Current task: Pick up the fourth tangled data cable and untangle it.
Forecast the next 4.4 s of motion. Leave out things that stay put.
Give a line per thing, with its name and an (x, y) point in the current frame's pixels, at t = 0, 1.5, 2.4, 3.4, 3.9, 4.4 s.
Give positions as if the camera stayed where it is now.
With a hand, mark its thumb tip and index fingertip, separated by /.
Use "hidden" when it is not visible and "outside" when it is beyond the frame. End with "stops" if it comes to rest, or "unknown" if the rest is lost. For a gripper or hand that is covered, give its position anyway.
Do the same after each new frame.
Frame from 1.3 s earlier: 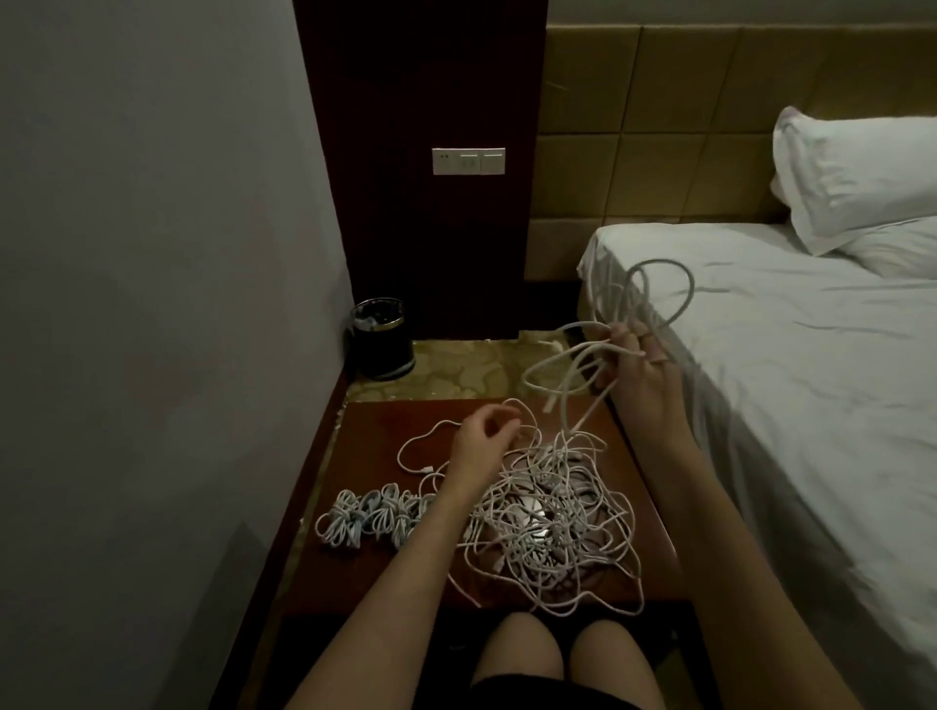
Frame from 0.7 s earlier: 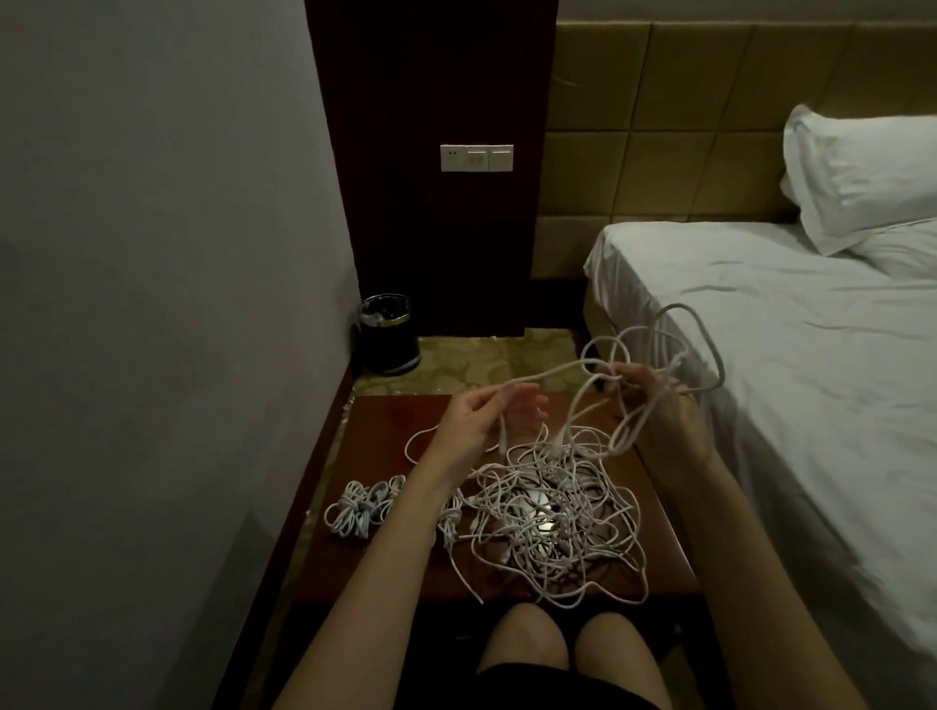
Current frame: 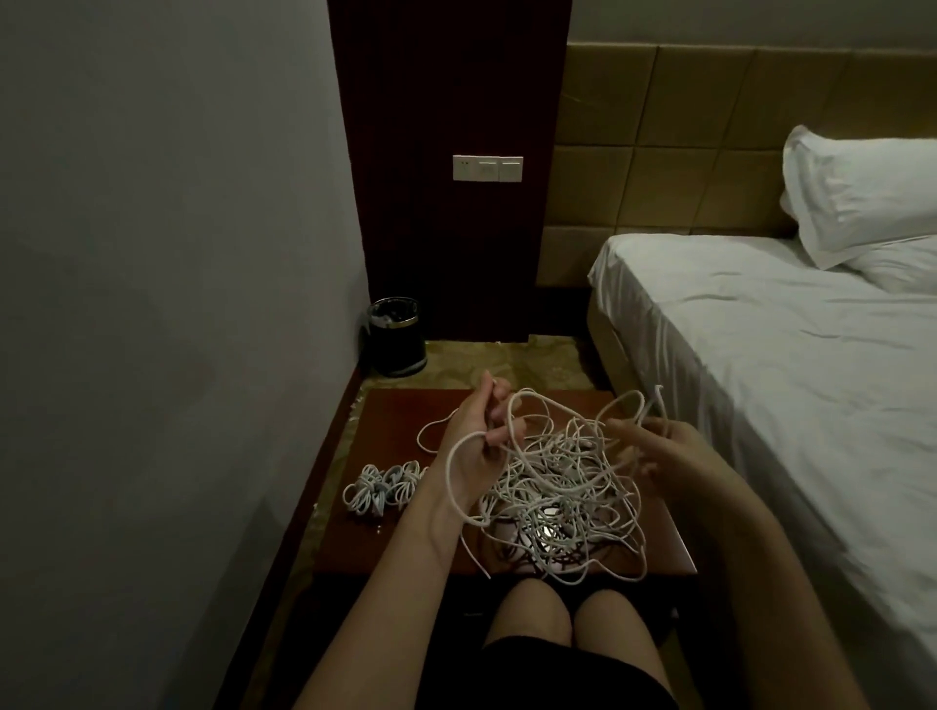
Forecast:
white data cable: (542, 432) outside outside outside outside outside
left hand: (490, 372)/(504, 395) (559, 594)/(588, 680) outside (454, 638)/(489, 708) (430, 625)/(450, 704) outside
right hand: (603, 423)/(602, 438) (515, 687)/(535, 656) outside outside outside outside

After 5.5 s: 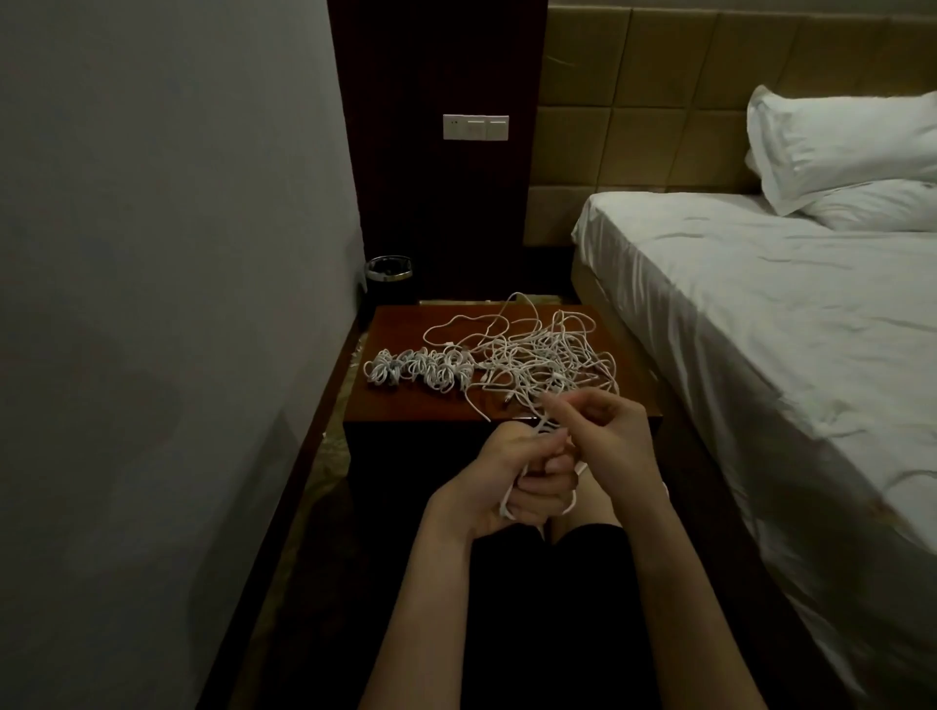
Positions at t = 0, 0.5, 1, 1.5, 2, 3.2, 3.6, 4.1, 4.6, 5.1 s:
white data cable: (534, 468) (513, 458) (490, 467) (500, 472) (516, 471) (523, 466) (506, 438) (486, 450) (492, 463) (521, 465)
left hand: (570, 423)/(557, 466) (502, 399)/(544, 409) (477, 391)/(485, 418) (490, 388)/(497, 428) (529, 396)/(546, 451) (538, 404)/(574, 418) (479, 380)/(544, 386) (447, 370)/(471, 405) (460, 364)/(479, 415) (533, 379)/(554, 442)
right hand: (542, 395)/(548, 415) (528, 446)/(530, 447) (506, 482)/(509, 487) (521, 472)/(520, 479) (509, 447)/(523, 452) (541, 406)/(536, 400) (521, 426)/(516, 423) (518, 461)/(513, 459) (523, 469)/(514, 468) (497, 468)/(522, 445)

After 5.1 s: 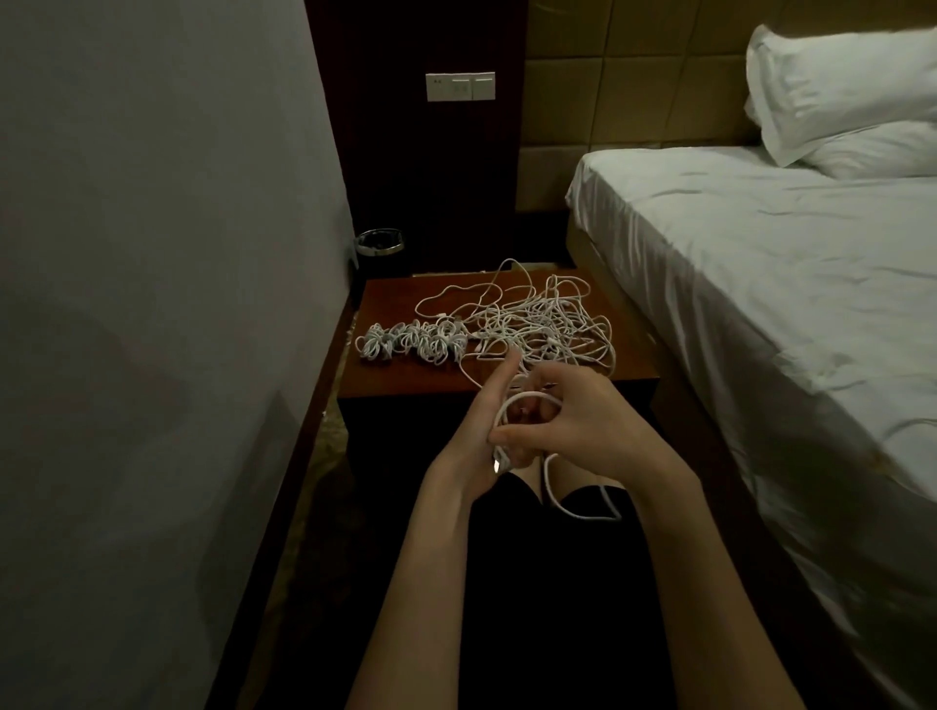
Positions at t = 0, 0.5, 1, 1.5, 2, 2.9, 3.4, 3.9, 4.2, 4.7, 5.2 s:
white data cable: (512, 432) (509, 431) (516, 430) (503, 410) (469, 403) (496, 441) (511, 439) (554, 419) (523, 395) (545, 390) (507, 386)
left hand: (522, 344)/(545, 407) (575, 405)/(562, 420) (557, 382)/(554, 434) (509, 341)/(558, 355) (439, 336)/(481, 361) (521, 359)/(551, 415) (508, 361)/(547, 443) (553, 392)/(564, 425) (498, 376)/(494, 410) (532, 348)/(527, 393) (475, 332)/(455, 334)
right hand: (488, 436)/(512, 412) (518, 390)/(524, 399) (527, 364)/(529, 370) (531, 349)/(530, 357) (487, 408)/(473, 405) (477, 456)/(508, 412) (501, 371)/(520, 414) (567, 340)/(575, 388) (539, 376)/(566, 433) (552, 355)/(540, 377) (503, 396)/(491, 421)

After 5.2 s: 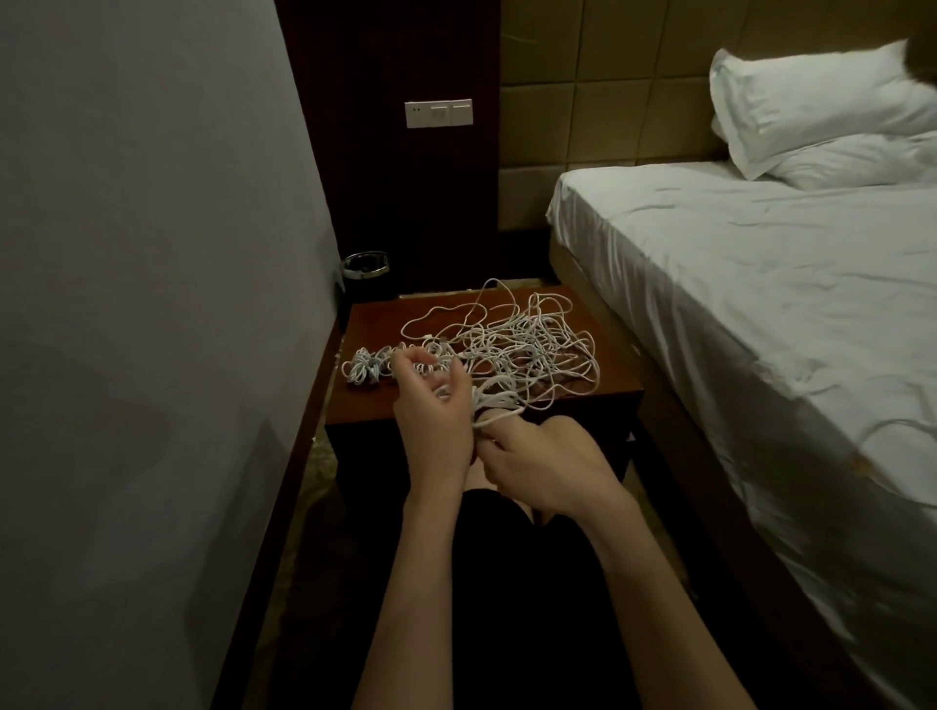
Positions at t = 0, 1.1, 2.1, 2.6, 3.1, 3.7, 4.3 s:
white data cable: (490, 408) (559, 408) (565, 455) (500, 383) (558, 445) (504, 370) (537, 460)
left hand: (457, 357)/(437, 359) (532, 360)/(525, 320) (557, 415)/(567, 369) (469, 355)/(459, 334) (540, 400)/(555, 358) (464, 344)/(465, 323) (518, 420)/(546, 372)
right hand: (486, 418)/(477, 444) (531, 405)/(523, 411) (529, 385)/(528, 398) (487, 401)/(508, 447) (533, 391)/(540, 411) (494, 383)/(523, 444) (495, 410)/(517, 438)

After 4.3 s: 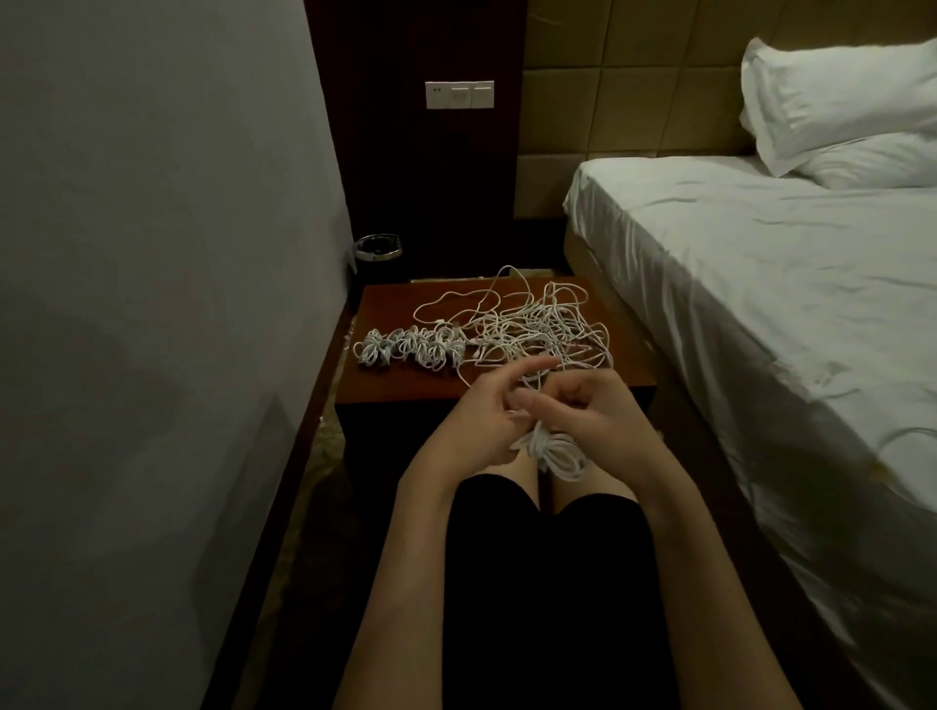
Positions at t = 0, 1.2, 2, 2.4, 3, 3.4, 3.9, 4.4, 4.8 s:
white data cable: (552, 448) (548, 394) (511, 368) (530, 377) (541, 382) (549, 387) (540, 382) (537, 387) (526, 392)
left hand: (533, 408)/(564, 360) (526, 357)/(555, 352) (511, 354)/(525, 359) (534, 377)/(546, 376) (543, 371)/(561, 371) (551, 368)/(572, 371) (527, 352)/(554, 357) (532, 355)/(561, 359) (520, 369)/(542, 372)
right hand: (513, 395)/(533, 425) (533, 380)/(536, 397) (539, 369)/(534, 365) (542, 375)/(530, 354) (550, 366)/(541, 355) (559, 362)/(539, 356) (541, 357)/(556, 347) stops

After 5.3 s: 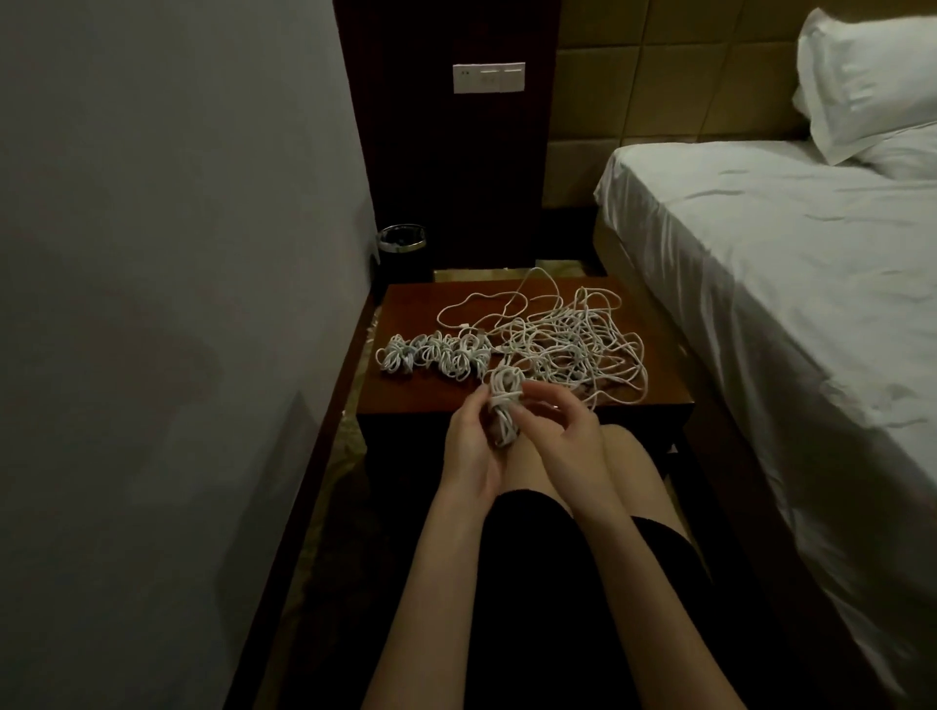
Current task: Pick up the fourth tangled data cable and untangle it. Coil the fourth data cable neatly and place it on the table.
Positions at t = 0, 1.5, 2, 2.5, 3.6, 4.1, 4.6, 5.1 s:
white data cable: (505, 403) (399, 356) (404, 341) (409, 334) (412, 329) (412, 329) (412, 329) hidden
loose white data cable: hidden hidden hidden (494, 373) (556, 217) (547, 125) (574, 174) (553, 99)
bunch of coiled white cables: (436, 354) (422, 304) (428, 278) (441, 259) stops
left hand: (493, 390)/(523, 388) (410, 371)/(376, 341) (416, 364)/(398, 337) (420, 356)/(399, 337) (564, 253)/(577, 275) (546, 144)/(557, 159) (578, 202)/(590, 207) (551, 105)/(556, 117)
right hand: (507, 399)/(515, 381) (456, 370)/(462, 337) (466, 352)/(454, 323) (503, 359)/(498, 362) (569, 189)/(567, 174) (545, 292)/(539, 298) (582, 178)/(585, 175) (526, 284)/(524, 285)

